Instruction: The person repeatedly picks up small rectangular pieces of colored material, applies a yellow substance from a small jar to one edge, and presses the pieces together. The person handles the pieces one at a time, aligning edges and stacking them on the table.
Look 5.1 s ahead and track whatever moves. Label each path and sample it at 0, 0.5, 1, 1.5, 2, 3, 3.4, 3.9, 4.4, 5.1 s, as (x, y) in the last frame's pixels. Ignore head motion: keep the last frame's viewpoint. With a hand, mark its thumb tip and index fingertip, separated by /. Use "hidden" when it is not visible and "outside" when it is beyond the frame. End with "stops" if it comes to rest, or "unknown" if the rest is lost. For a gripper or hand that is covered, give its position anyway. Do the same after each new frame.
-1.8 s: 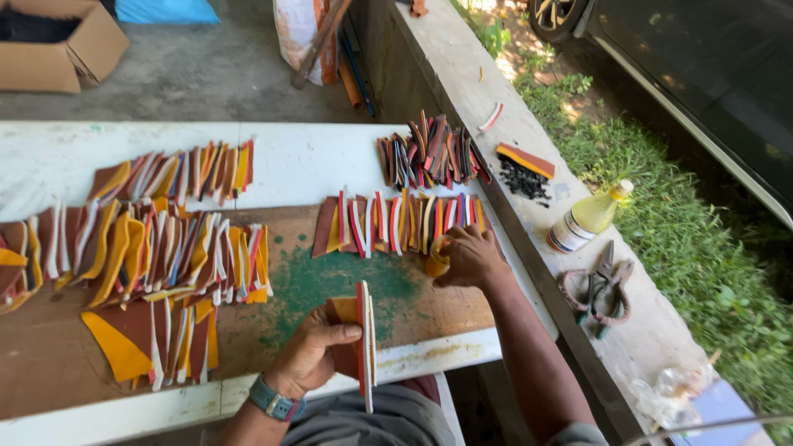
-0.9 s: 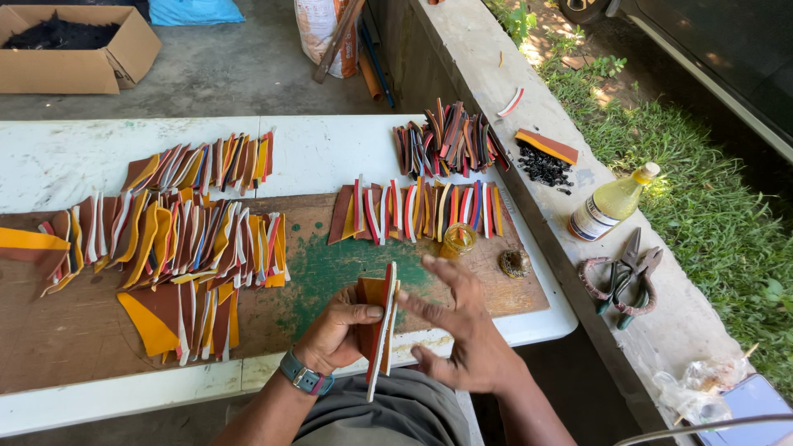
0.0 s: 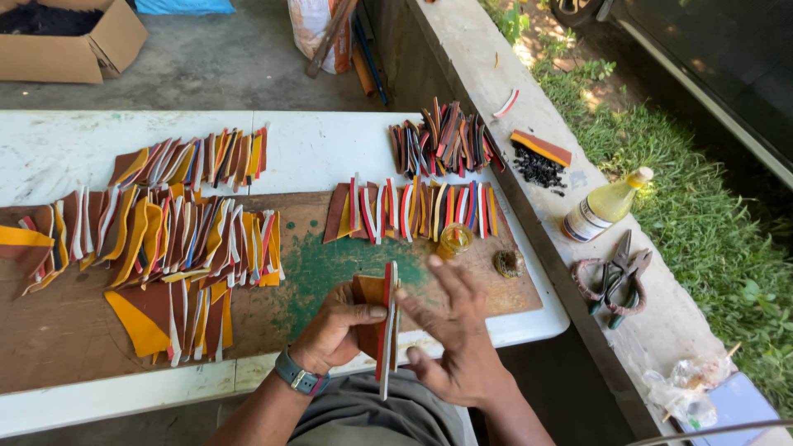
brown leather piece with small yellow corner and red-white edge: (377, 320) (373, 314) (369, 283) (369, 277) (366, 268) (370, 286) (370, 294) (372, 310) (365, 295) (348, 282)
left hand: (380, 312)/(389, 296) (378, 306)/(387, 291) (377, 284)/(379, 270) (381, 295)/(384, 279) (375, 282)/(377, 265) (375, 301)/(385, 283) (373, 309)/(385, 288) (375, 320)/(387, 295) (369, 306)/(382, 283) (354, 296)/(362, 280)
right hand: (408, 365)/(396, 307) (405, 369)/(397, 311) (392, 319)/(428, 267) (463, 259)/(466, 239) (452, 250)/(461, 231) (429, 350)/(412, 290) (406, 366)/(393, 311) (400, 337)/(393, 276) (409, 369)/(386, 321) (456, 267)/(460, 241)

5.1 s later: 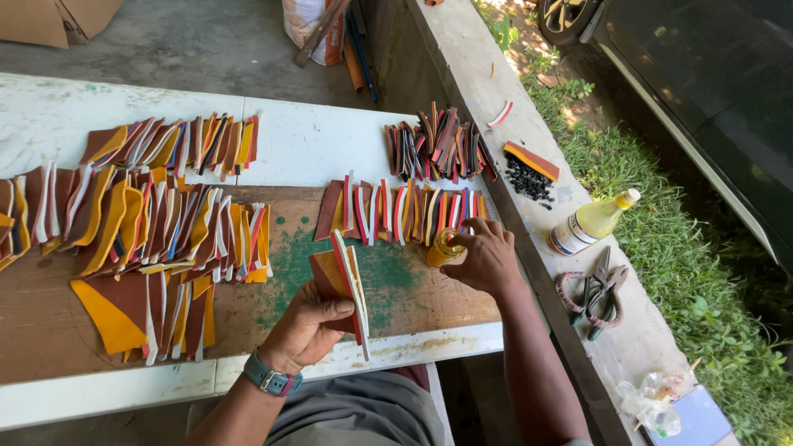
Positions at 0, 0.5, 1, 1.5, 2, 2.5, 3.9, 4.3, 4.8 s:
brown leather piece with small yellow corner and red-white edge: (341, 287) (350, 287) (365, 295) (348, 288) (355, 307) (335, 285) (356, 321) (357, 342) (356, 335)
left hand: (346, 303)/(355, 286) (355, 307)/(363, 289) (368, 312)/(377, 295) (354, 302)/(362, 281) (358, 322)/(369, 306) (343, 301)/(352, 284) (356, 335)/(366, 315) (359, 358)/(370, 339) (350, 350)/(366, 324)
right hand: (446, 275)/(452, 249) (457, 289)/(464, 259) (398, 374)/(397, 310) (383, 403)/(386, 346) (383, 374)/(383, 310) (388, 437)/(367, 376) (379, 396)/(377, 333) (381, 366)/(379, 304) (386, 382)/(378, 320)

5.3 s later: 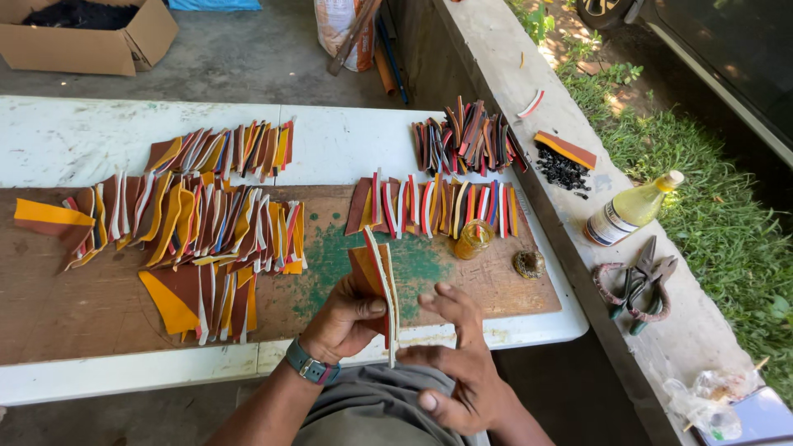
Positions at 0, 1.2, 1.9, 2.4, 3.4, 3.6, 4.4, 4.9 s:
brown leather piece with small yellow corner and red-white edge: (375, 287) (362, 207) (354, 209) stops
brown leather piece with wide yellow band and red-white edge: (172, 300) (172, 300) (172, 300) (177, 284) (348, 314) (392, 294) (387, 301) (387, 304)
left hand: (383, 305)/(393, 286) (367, 216)/(347, 195) (358, 238)/(329, 216) (215, 288)/(194, 288) (319, 304)/(321, 295) (365, 280)/(371, 270) (376, 292)/(374, 294) (377, 296)/(375, 298)
right hand: (422, 397)/(405, 349) (480, 292)/(494, 267) (481, 287)/(498, 259) (484, 284)/(503, 257) (402, 317)/(441, 240) (402, 294)/(435, 230) (479, 265)/(481, 235) (482, 264)/(475, 242)

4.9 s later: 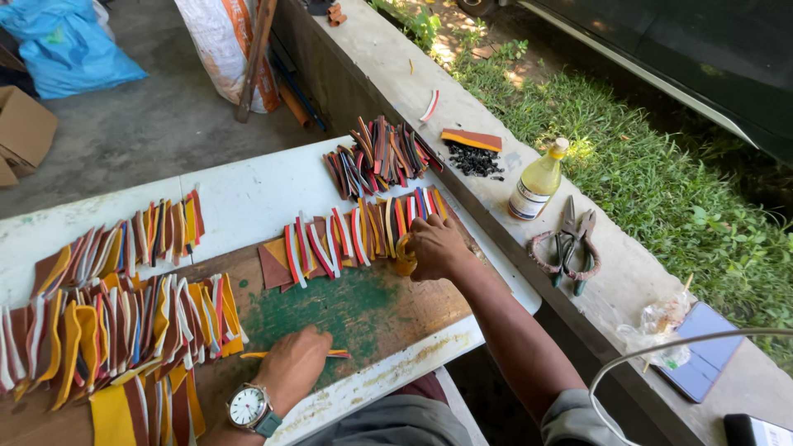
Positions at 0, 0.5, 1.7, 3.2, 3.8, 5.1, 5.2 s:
brown leather piece with wide yellow band and red-white edge: (332, 354) (314, 351) (331, 331) (328, 394) (323, 395) (317, 384) (313, 373)
left hand: (321, 348)/(320, 351) (317, 339)/(322, 327) (336, 323)/(330, 304) (323, 389)/(335, 364) (320, 387)/(332, 367) (318, 374)/(320, 355) (316, 369)/(317, 352)
right hand: (418, 279)/(407, 258) (419, 291)/(409, 257) (363, 357)/(380, 295) (358, 413)/(345, 352) (358, 408)/(340, 346) (346, 414)/(336, 356) (345, 424)/(333, 368)

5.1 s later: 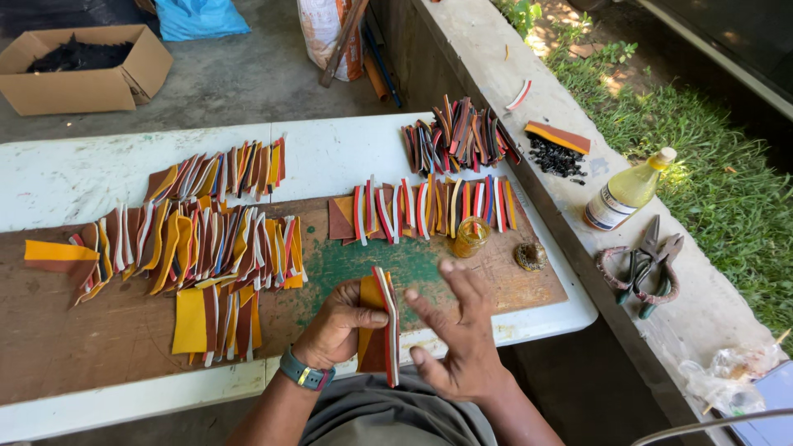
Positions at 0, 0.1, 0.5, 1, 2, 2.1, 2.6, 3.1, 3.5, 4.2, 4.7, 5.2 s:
brown leather piece with wide yellow band and red-white edge: (378, 325) (377, 313) (377, 303) (372, 302) (369, 297) (369, 297) (360, 288) (357, 282) (354, 277) (347, 291) stops
left hand: (383, 315)/(387, 299) (382, 310)/(385, 296) (380, 300)/(382, 291) (373, 296)/(377, 282) (375, 290)/(374, 278) (377, 291)/(376, 279) (388, 298)/(388, 286) (377, 297)/(381, 282) (377, 298)/(379, 283) (373, 311)/(376, 295) stops
right hand: (411, 351)/(410, 299) (408, 360)/(406, 309) (442, 310)/(449, 280) (477, 244)/(477, 230) (412, 365)/(412, 314) (405, 342)/(420, 288) (399, 333)/(415, 271) (475, 241)/(471, 226) (454, 267)/(460, 239) (409, 377)/(398, 332) (415, 388)/(399, 334) (405, 373)/(400, 333)

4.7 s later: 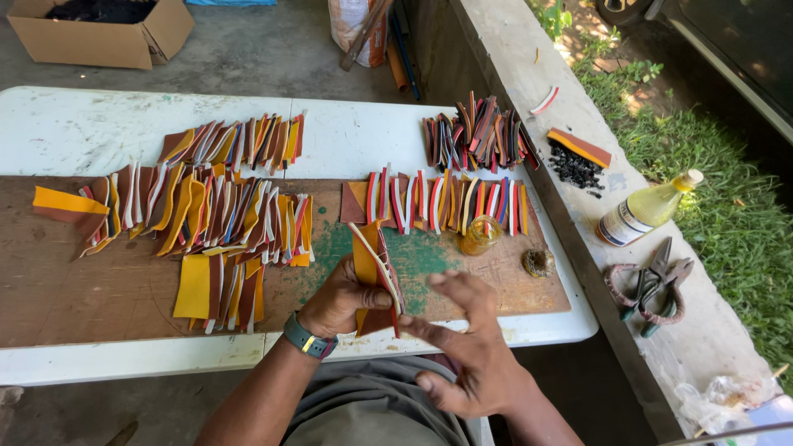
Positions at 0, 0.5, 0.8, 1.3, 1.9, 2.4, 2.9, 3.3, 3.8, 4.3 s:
brown leather piece with wide yellow band and red-white edge: (374, 278) (375, 284) (371, 282) (369, 286) (382, 327) (349, 233) (358, 198) (359, 214) stops
left hand: (389, 303)/(391, 284) (389, 305)/(393, 288) (391, 305)/(394, 285) (385, 312)/(388, 289) (392, 346)/(403, 321) (363, 239)/(352, 225) (359, 214)/(339, 192) (358, 221)/(343, 201) (383, 264)/(372, 250) (272, 321)/(260, 320)
right hand: (425, 385)/(413, 329) (415, 369)/(415, 328) (413, 403)/(408, 354) (431, 408)/(410, 351) (423, 345)/(419, 292) (493, 283)/(496, 254) (482, 292)/(494, 264) (479, 276)/(491, 250) (466, 285)/(480, 257) (478, 289)/(493, 263)

